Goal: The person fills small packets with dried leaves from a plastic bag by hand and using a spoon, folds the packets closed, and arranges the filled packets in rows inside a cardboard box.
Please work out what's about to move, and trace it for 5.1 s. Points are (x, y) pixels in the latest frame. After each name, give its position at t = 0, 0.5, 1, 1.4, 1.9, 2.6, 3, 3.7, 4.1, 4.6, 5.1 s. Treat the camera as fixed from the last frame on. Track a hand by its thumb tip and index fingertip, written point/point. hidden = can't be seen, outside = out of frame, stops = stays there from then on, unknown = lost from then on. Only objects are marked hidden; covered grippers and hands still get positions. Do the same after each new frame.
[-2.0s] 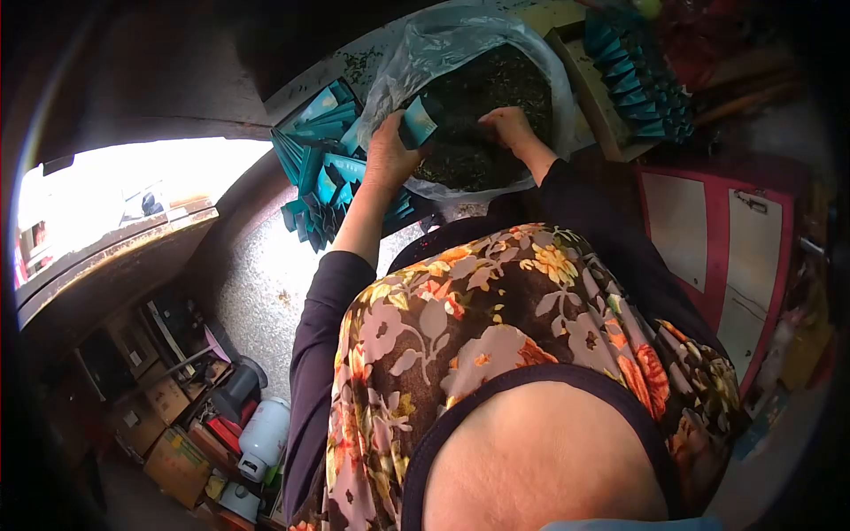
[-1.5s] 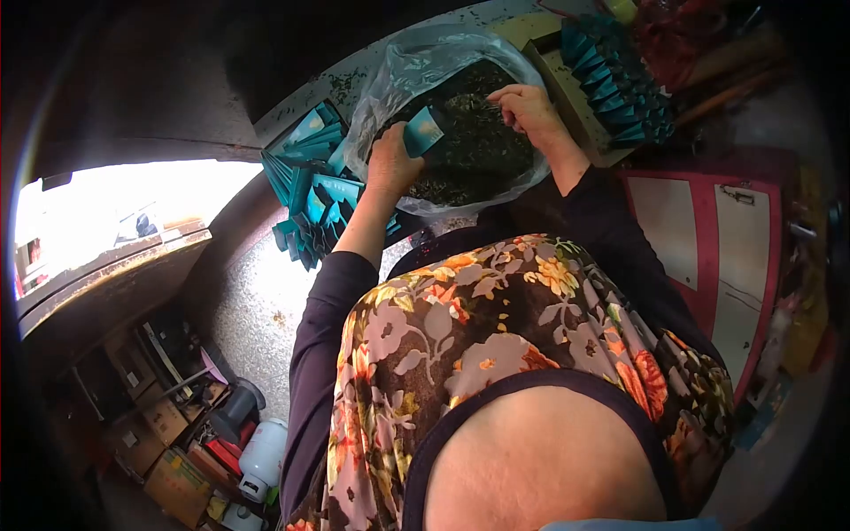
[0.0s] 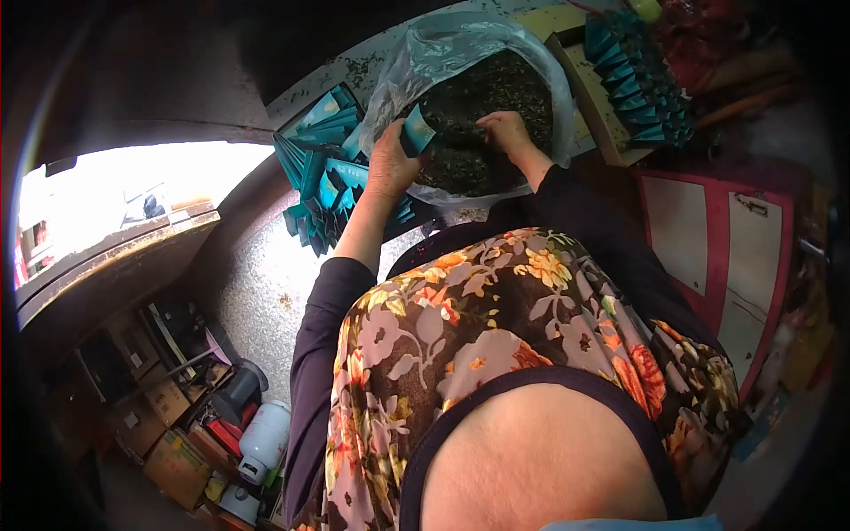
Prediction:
teal paper packet: (416, 131) (441, 121) (453, 119) (454, 121) (441, 123) (421, 132) (449, 117) (444, 116) (436, 120) (454, 108) (466, 97)
clear plastic spoon: (470, 127) (504, 91) (475, 99) (469, 108) (479, 80) (479, 121) (481, 98) (469, 84) (499, 131) hidden hidden
left hand: (431, 154)/(406, 120) (442, 144)/(429, 112) (461, 142)/(445, 107) (466, 142)/(451, 110) (453, 146)/(436, 110) (437, 152)/(416, 119) (457, 138)/(441, 106) (456, 140)/(435, 105) (459, 138)/(439, 100) (475, 129)/(451, 88) (473, 124)/(453, 81)
right hand: (486, 125)/(475, 125) (530, 90)/(516, 89) (496, 104)/(493, 101) (488, 115)/(490, 116) (510, 80)/(505, 75) (494, 115)/(487, 118) (509, 94)/(501, 93) (511, 88)/(502, 79) (520, 140)/(516, 133) (474, 123)/(466, 83) (492, 109)/(487, 96)

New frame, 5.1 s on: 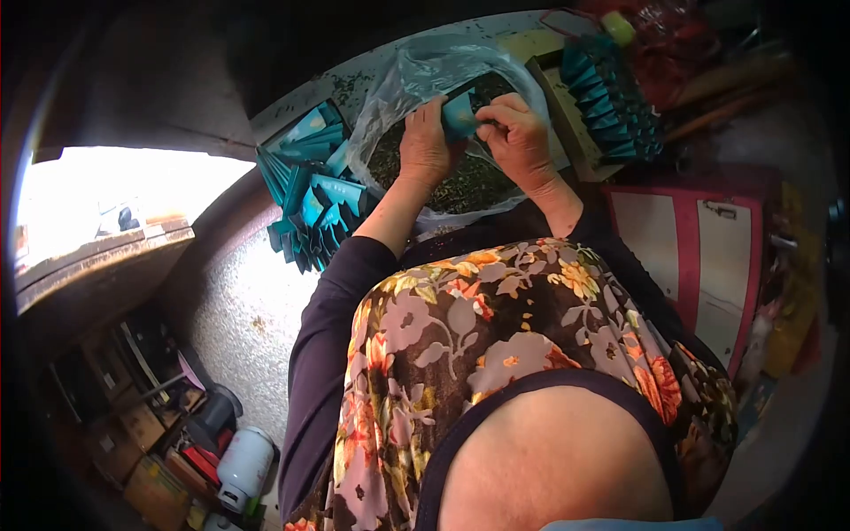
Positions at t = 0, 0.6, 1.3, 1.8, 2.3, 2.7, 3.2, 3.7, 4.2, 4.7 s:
teal paper packet: (460, 115) (500, 134) (553, 149) (652, 181) (657, 169) (660, 164) (657, 160) (650, 158) stops
left hand: (461, 143)/(446, 100) (500, 158)/(491, 116) (531, 160)/(541, 135) (577, 154)/(583, 124) (576, 105)/(568, 88) (565, 75)/(549, 52) (580, 79)/(562, 47) (578, 80)/(563, 48) (595, 117)/(578, 93) (573, 121)/(571, 100)
right hand: (485, 127)/(482, 115) (537, 136)/(534, 131) (567, 171)/(575, 165) (659, 196)/(663, 197) (661, 185)/(663, 185) (661, 180)/(664, 179) (657, 174)/(661, 173) (652, 170)/(655, 169) (646, 169)/(649, 168) (645, 164)/(646, 164)

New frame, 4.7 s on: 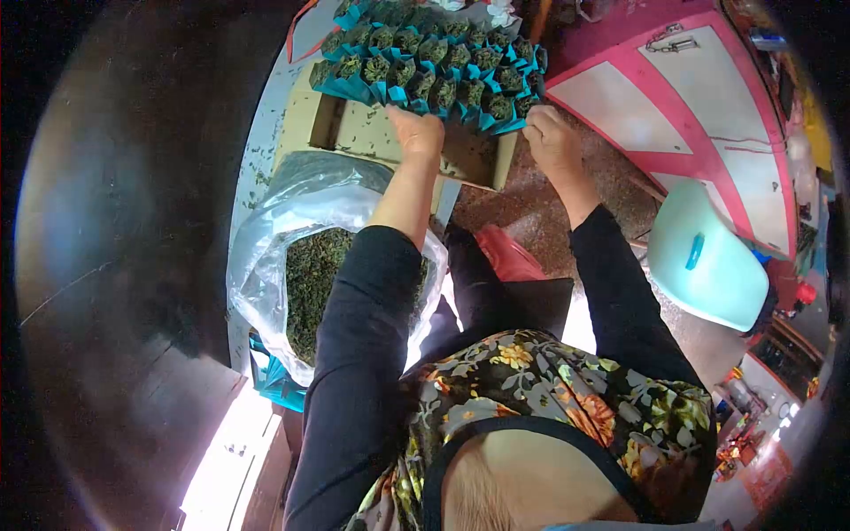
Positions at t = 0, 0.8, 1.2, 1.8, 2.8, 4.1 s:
left hand: (421, 122)/(399, 102) (433, 119)/(402, 101) (439, 127)/(420, 113) (468, 141)/(448, 125) (477, 142)/(454, 121) (477, 132)/(467, 117)
right hand: (528, 123)/(529, 120) (536, 125)/(531, 113) (530, 94)/(527, 91) (520, 75)/(518, 71) (506, 57)/(511, 59) (532, 130)/(537, 117)

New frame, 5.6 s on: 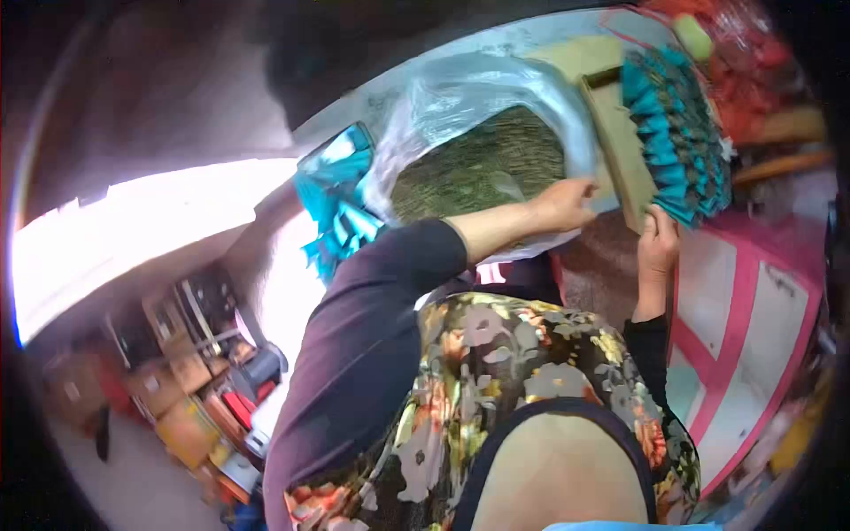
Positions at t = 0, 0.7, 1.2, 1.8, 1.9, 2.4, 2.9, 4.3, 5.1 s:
teal paper packet: hidden hidden (336, 222) (377, 226) (386, 225) (408, 234) (406, 235) (399, 238) (402, 229)
clear plastic spoon: (507, 187) (507, 187) (507, 187) hidden hidden hidden hidden (505, 188) (477, 186)
left hand: (590, 214)/(593, 187) (289, 245)/(287, 242) (320, 212)/(321, 209) (382, 233)/(376, 220) (389, 232)/(385, 220) (426, 265)/(417, 220) (422, 266)/(412, 219) (416, 269)/(401, 228) (420, 259)/(395, 217)
right hand: (650, 214)/(651, 204) (459, 244)/(454, 239) (472, 254)/(468, 250) (399, 235)/(377, 226) (403, 235)/(387, 225) (421, 249)/(417, 243) (424, 247)/(419, 242) (520, 203)/(523, 202) (479, 187)/(479, 190)

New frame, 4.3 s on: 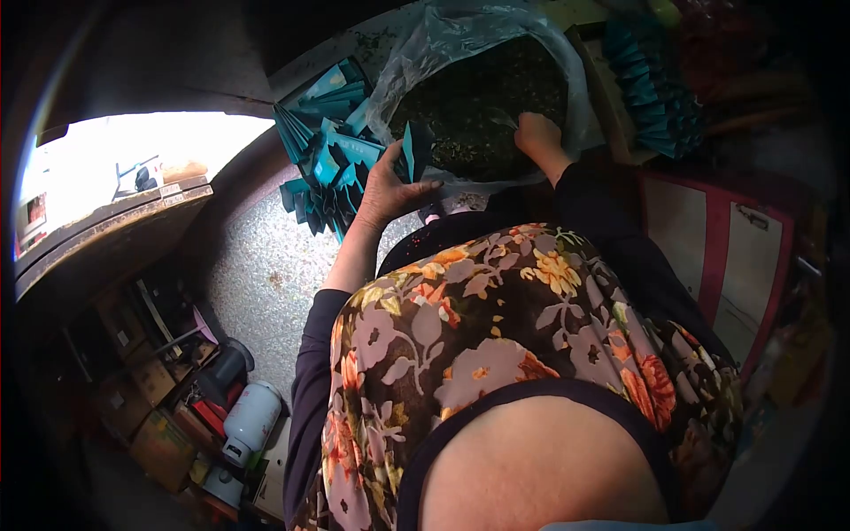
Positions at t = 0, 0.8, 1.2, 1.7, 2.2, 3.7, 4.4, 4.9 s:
teal paper packet: (413, 153) (417, 142) (447, 118) (463, 110) (445, 110) (455, 109) (432, 114) (424, 119)
clear plastic spoon: (505, 119) (481, 115) (508, 85) (494, 99) (508, 77) (481, 97) (514, 98) (482, 121)
left hand: (434, 185)/(414, 144) (438, 174)/(408, 131) (451, 150)/(429, 117) (456, 138)/(438, 105) (444, 138)/(424, 104) (453, 138)/(432, 104) (446, 138)/(418, 109) (439, 141)/(411, 112)
right hand: (524, 131)/(524, 131) (487, 111)/(485, 116) (530, 91)/(528, 98) (508, 108)/(510, 112) (537, 90)/(530, 78) (495, 99)/(490, 97) (531, 99)/(527, 97) (496, 115)/(485, 113)

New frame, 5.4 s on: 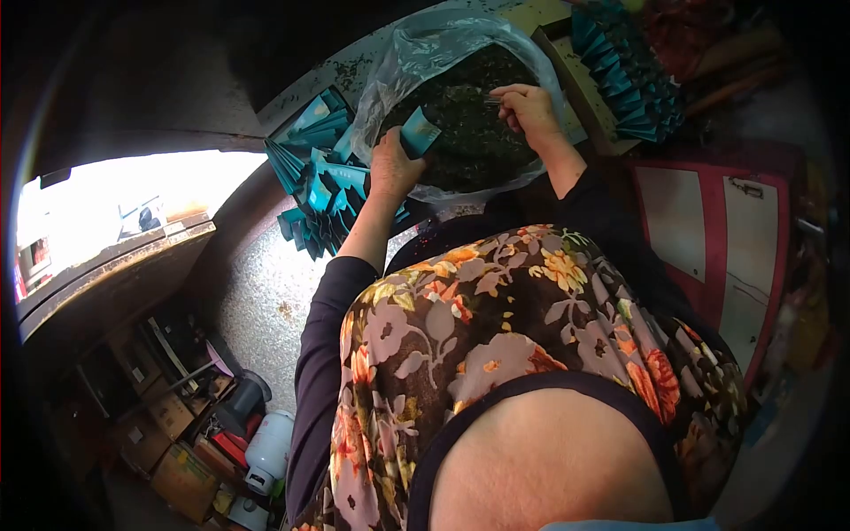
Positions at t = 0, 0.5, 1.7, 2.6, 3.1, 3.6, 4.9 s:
teal paper packet: (418, 134) (430, 132) (415, 135) (428, 128) (420, 130) (430, 128) (496, 124)
clear plastic spoon: (479, 100) (445, 120) (475, 109) (443, 112) (466, 90) hidden hidden
left hand: (427, 157)/(401, 131) (438, 155)/(416, 126) (428, 156)/(401, 130) (444, 149)/(418, 120) (436, 148)/(419, 120) (458, 146)/(437, 107) (496, 147)/(483, 112)
right hand: (504, 96)/(490, 95) (462, 131)/(466, 135) (495, 105)/(482, 104) (468, 123)/(461, 120) (497, 95)/(490, 86) (455, 143)/(454, 90) (534, 120)/(536, 123)

